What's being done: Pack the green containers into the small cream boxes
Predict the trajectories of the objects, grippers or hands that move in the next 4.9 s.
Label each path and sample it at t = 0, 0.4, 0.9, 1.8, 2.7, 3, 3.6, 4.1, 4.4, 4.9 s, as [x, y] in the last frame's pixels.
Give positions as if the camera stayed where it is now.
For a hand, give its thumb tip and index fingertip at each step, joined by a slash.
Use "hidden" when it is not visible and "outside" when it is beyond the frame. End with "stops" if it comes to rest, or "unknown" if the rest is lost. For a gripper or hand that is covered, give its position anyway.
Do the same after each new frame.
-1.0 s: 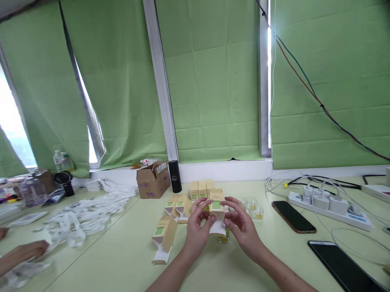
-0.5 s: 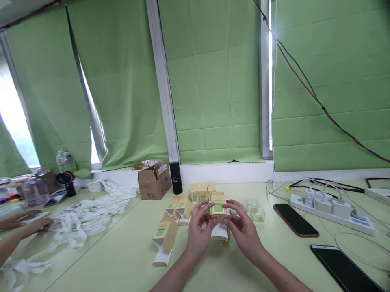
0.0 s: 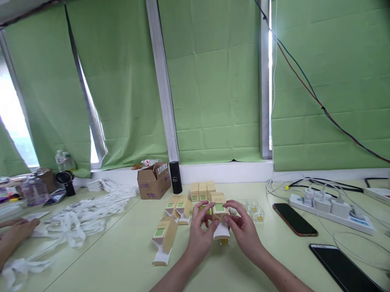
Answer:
small cream box with green label: [220, 211] [223, 211] [217, 208] [215, 207] [216, 207] [216, 207] [216, 205] [217, 201] [210, 203] [206, 211]
left hand: [217, 219]/[215, 205] [222, 234]/[215, 204] [216, 223]/[211, 204] [214, 220]/[208, 207] [215, 218]/[212, 205] [216, 217]/[212, 206] [215, 218]/[211, 205] [213, 218]/[211, 201] [209, 213]/[207, 201] [209, 212]/[201, 204]
right hand: [226, 215]/[224, 207] [227, 213]/[227, 204] [226, 218]/[222, 207] [221, 223]/[218, 210] [225, 219]/[220, 209] [225, 218]/[220, 210] [225, 217]/[220, 207] [224, 223]/[223, 202] [224, 231]/[222, 204] [227, 232]/[217, 218]

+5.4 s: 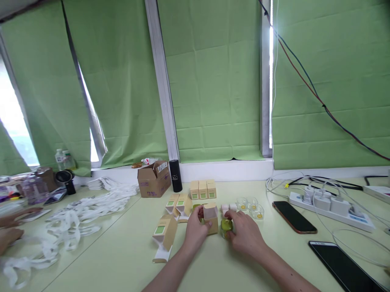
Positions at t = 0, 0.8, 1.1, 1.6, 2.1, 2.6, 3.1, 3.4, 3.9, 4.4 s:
small cream box with green label: [210, 221] [214, 224] [214, 225] [218, 229] [222, 233] stops
green container with clear base: [227, 228] [229, 224] [229, 224] [232, 205] [223, 210] [224, 214] [222, 220] [220, 223] [220, 225] [220, 227]
left hand: [210, 224]/[206, 208] [208, 218]/[214, 219] [208, 214]/[211, 209] [212, 216]/[211, 204] [215, 220]/[216, 207] [209, 225]/[215, 206] stops
right hand: [233, 234]/[227, 220] [237, 230]/[230, 216] [237, 230]/[230, 217] [235, 210]/[236, 202] [228, 216]/[228, 206] [230, 219]/[227, 209] [229, 228]/[225, 221] [228, 226]/[224, 226] [225, 221]/[222, 225] [225, 222]/[221, 230]

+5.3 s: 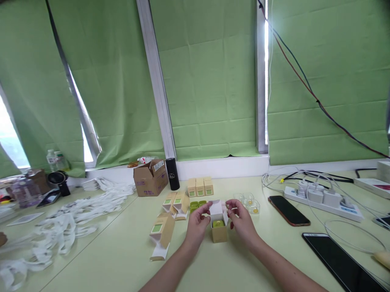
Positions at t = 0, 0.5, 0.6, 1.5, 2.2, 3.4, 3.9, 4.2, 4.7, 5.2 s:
left hand: [210, 218]/[212, 203] [216, 219]/[213, 205] [215, 220]/[212, 205] [215, 219]/[211, 210] [214, 219]/[214, 217] [212, 226]/[215, 226] [211, 229]/[213, 229] [211, 229]/[213, 231] [206, 219]/[212, 214] [203, 219]/[210, 219]
right hand: [228, 210]/[226, 205] [225, 212]/[226, 206] [224, 212]/[225, 206] [220, 218]/[222, 209] [224, 217]/[222, 212] [225, 225]/[224, 224] [227, 227]/[225, 228] [228, 229]/[227, 230] [229, 230]/[225, 220] [230, 219]/[230, 214]

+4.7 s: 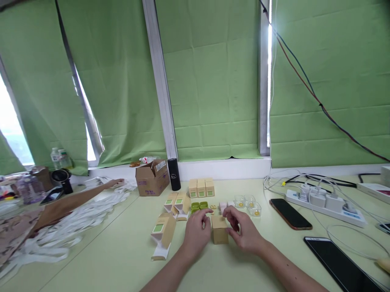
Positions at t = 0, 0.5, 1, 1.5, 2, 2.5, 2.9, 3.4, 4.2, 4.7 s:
small cream box with green label: [220, 230] [220, 227] [221, 226] [220, 225] [221, 226] [221, 224] [224, 188] [219, 190] [216, 185] [217, 184]
left hand: [207, 219]/[213, 215] [205, 220]/[211, 220] [206, 221]/[212, 220] [206, 222]/[210, 225] [205, 219]/[209, 222] [204, 217]/[208, 216] [206, 219]/[210, 218] [208, 220]/[212, 220] [214, 229]/[219, 231] [213, 230]/[218, 232]
right hand: [230, 232]/[226, 221] [232, 221]/[232, 216] [232, 226]/[232, 218] [236, 227]/[234, 226] [237, 233]/[232, 219] [226, 225]/[222, 209] [227, 187]/[225, 182] [225, 196]/[222, 193] [218, 191]/[219, 186] [227, 210]/[222, 208]

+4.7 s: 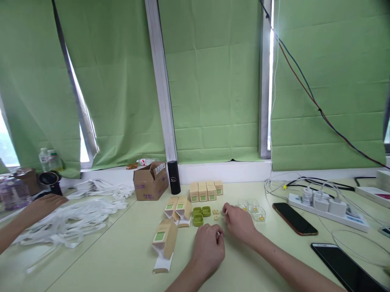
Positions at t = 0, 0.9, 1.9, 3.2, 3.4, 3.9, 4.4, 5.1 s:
green square container shell: [197, 220] [197, 220] [200, 221] [227, 219] [227, 219] [228, 219] [220, 218] [208, 207]
left hand: [218, 237]/[223, 239] [195, 210]/[198, 209] [196, 223]/[200, 226] [222, 219]/[220, 216] [221, 219]/[218, 209] [220, 229]/[227, 215] [218, 225]/[222, 211] [208, 213]/[204, 198]
right hand: [231, 216]/[226, 213] [234, 226]/[227, 217] [240, 224]/[233, 215] [230, 228]/[229, 215] [229, 227]/[228, 214] [230, 227]/[226, 212] [232, 221]/[229, 209] [218, 219]/[215, 220]

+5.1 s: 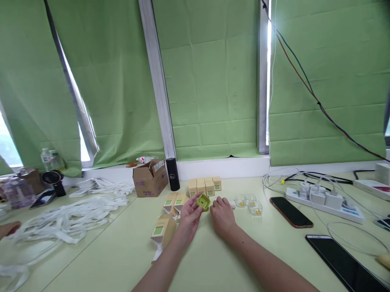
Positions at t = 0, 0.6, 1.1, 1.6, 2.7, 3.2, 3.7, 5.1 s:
green square container shell: [204, 202] [208, 205] [216, 214] [218, 216] [220, 221] [220, 221] [218, 214] [220, 215]
left hand: [204, 208]/[200, 194] [208, 210]/[209, 198] [215, 218]/[217, 206] [217, 221]/[220, 208] [220, 225]/[223, 212] [220, 226]/[224, 214] [219, 220]/[218, 207] [218, 214]/[215, 219]
right hand: [215, 214]/[213, 215] [227, 216]/[224, 222] [227, 215]/[220, 215] [228, 219]/[219, 216] [226, 218]/[222, 222] [226, 221]/[223, 224] [226, 225]/[221, 206] [226, 221]/[222, 208]

